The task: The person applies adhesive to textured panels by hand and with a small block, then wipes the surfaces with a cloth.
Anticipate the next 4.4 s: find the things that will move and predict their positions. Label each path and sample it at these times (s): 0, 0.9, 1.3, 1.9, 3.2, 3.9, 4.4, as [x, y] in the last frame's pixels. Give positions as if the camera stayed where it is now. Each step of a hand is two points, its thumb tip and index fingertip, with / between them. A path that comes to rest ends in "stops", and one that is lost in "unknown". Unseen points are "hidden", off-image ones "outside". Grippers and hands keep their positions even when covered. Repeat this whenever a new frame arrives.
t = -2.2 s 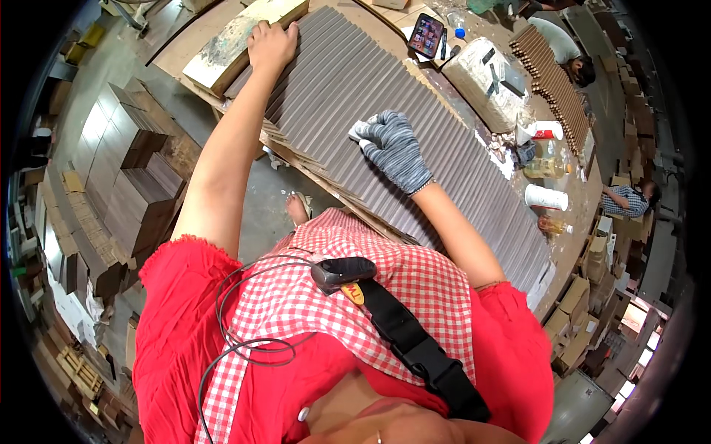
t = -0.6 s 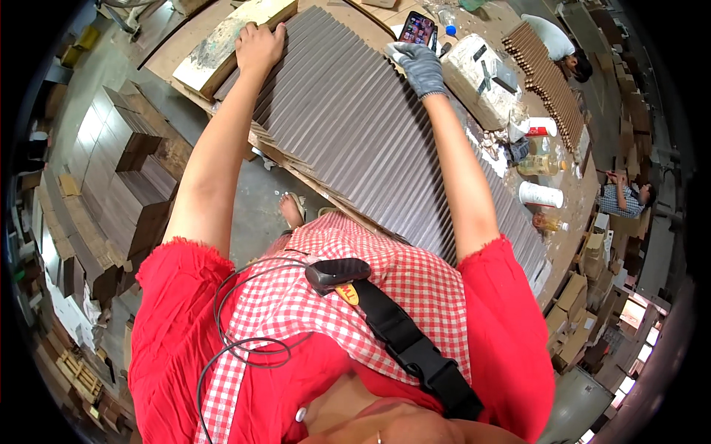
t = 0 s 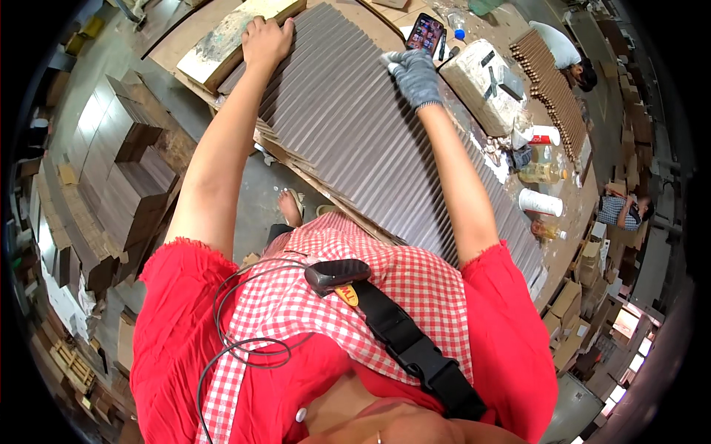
small grey-white sanding block: [388, 59] [321, 132] [321, 150] [355, 94] [326, 99] [301, 142] [296, 145]
left hand: [286, 22]/[267, 23] [295, 24]/[276, 24] [307, 27]/[287, 27] [285, 23]/[265, 26] [277, 25]/[256, 28] [282, 26]/[261, 27] [284, 24]/[264, 26]
right hand: [383, 63]/[382, 57] [332, 142]/[325, 130] [333, 161]/[326, 148] [359, 108]/[353, 98] [334, 110]/[330, 98] [314, 152]/[309, 142] [307, 152]/[303, 145]

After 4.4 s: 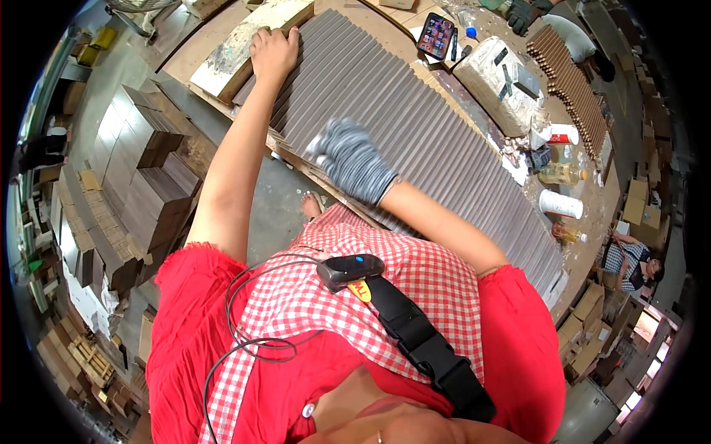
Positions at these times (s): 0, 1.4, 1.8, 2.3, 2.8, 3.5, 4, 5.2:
small grey-white sanding block: [312, 149] [376, 61] [382, 51] [298, 146] [297, 142] [364, 63] [415, 60] [519, 224]
right hand: [323, 155]/[319, 148] [382, 68]/[376, 65] [380, 53]/[387, 52] [309, 156]/[302, 148] [308, 155]/[301, 144] [369, 71]/[362, 65] [426, 63]/[424, 52] [528, 233]/[527, 220]

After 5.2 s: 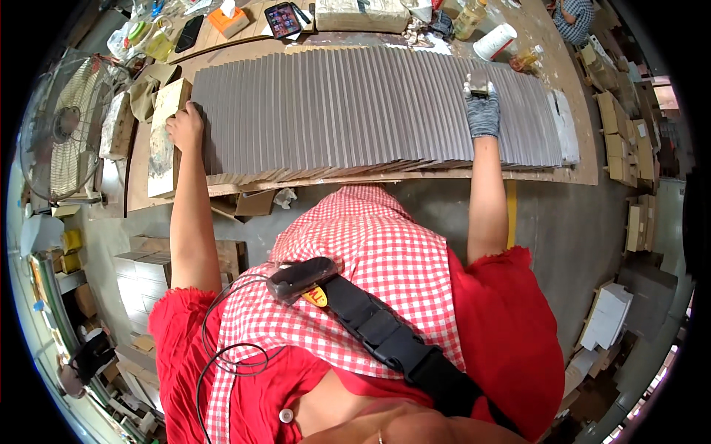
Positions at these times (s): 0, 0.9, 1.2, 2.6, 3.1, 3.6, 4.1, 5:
small grey-white sanding block: [479, 85] [360, 148] [362, 127] [343, 44] [348, 39] [367, 116] [357, 106] [490, 125]
left hand: [191, 102]/[182, 112] [189, 104]/[180, 115] [188, 104]/[180, 116] [185, 110]/[176, 123] [189, 103]/[180, 115] [219, 105]/[220, 98] [357, 129]/[350, 108] [342, 116]/[345, 103]
right hand: [492, 85]/[481, 77] [370, 160]/[357, 151] [372, 140]/[358, 133] [347, 48]/[344, 46] [356, 42]/[354, 39] [387, 112]/[375, 110] [368, 112]/[362, 97] [495, 129]/[488, 119]

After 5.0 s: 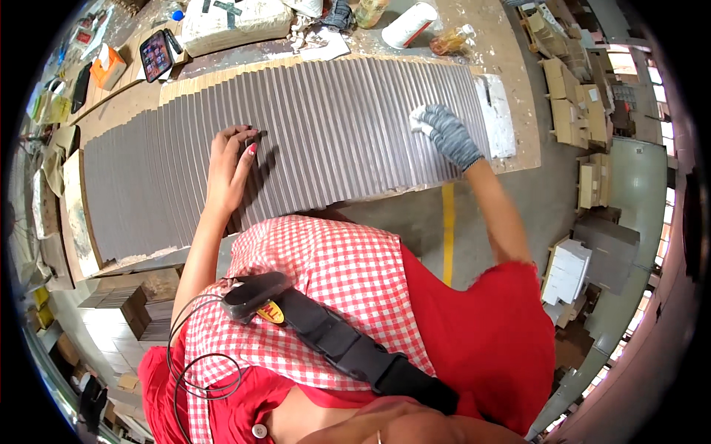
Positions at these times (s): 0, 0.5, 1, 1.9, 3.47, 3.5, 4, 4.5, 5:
small grey-white sanding block: [418, 120] [418, 109] [420, 116] [327, 138] [380, 55] [381, 55] [363, 57] stops
left hand: [250, 151]/[251, 133] [263, 124]/[265, 112] [259, 118]/[263, 107] [313, 159]/[309, 132] [245, 150]/[247, 138] [245, 150]/[248, 138] [252, 143]/[255, 134] [255, 137]/[260, 128] [255, 132]/[261, 126]
right hand: [423, 124]/[415, 114] [426, 116]/[417, 106] [425, 123]/[419, 113] [341, 144]/[336, 124] [385, 62]/[378, 53] [384, 60]/[378, 50] [369, 61]/[364, 52] [369, 60]/[362, 51] [374, 64]/[366, 55]

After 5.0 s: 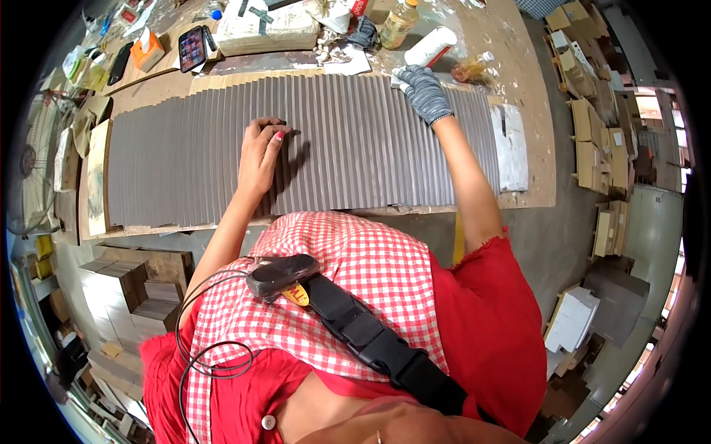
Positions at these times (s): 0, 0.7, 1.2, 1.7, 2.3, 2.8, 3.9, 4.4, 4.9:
small grey-white sanding block: [398, 78] [418, 223] [402, 178] [349, 146] [363, 93] [377, 143] [233, 73] [253, 167] [266, 74]
left hand: [278, 135]/[285, 129] [277, 127]/[286, 125] [186, 131]/[203, 122] [133, 233]/[122, 236] [137, 198]/[123, 198] [140, 196]/[126, 197] [171, 168]/[147, 173] [182, 166]/[155, 168] [183, 164]/[157, 166]
right hand: [406, 85]/[399, 74] [423, 229]/[419, 215] [404, 188]/[403, 172] [357, 158]/[352, 141] [373, 102]/[365, 89] [383, 147]/[375, 135] [233, 78]/[237, 67] [265, 175]/[250, 165] [268, 79]/[269, 68]

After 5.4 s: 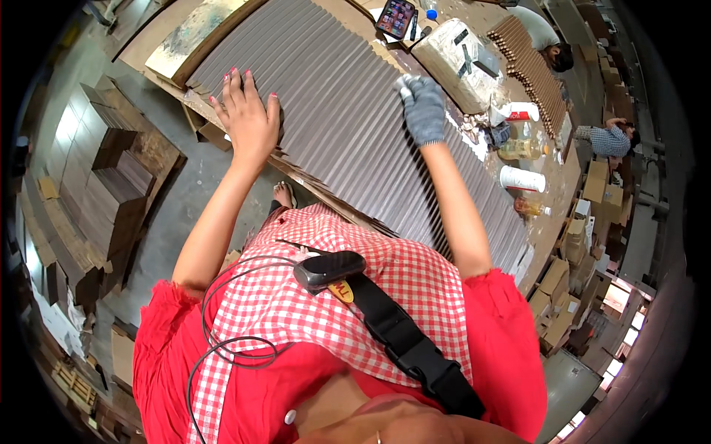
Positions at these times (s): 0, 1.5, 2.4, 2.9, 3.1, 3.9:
small grey-white sanding block: [401, 85] [376, 155] [309, 107] [343, 81] [299, 138] [387, 46]
left hand: [272, 95]/[246, 74] [243, 127]/[247, 106] [295, 153]/[278, 112] [309, 156]/[291, 113] [308, 156]/[291, 114] [313, 150]/[295, 109]
right hand: [399, 89]/[404, 81] [398, 152]/[379, 143] [309, 124]/[306, 106] [338, 97]/[337, 83] [310, 146]/[303, 131] [380, 44]/[381, 40]

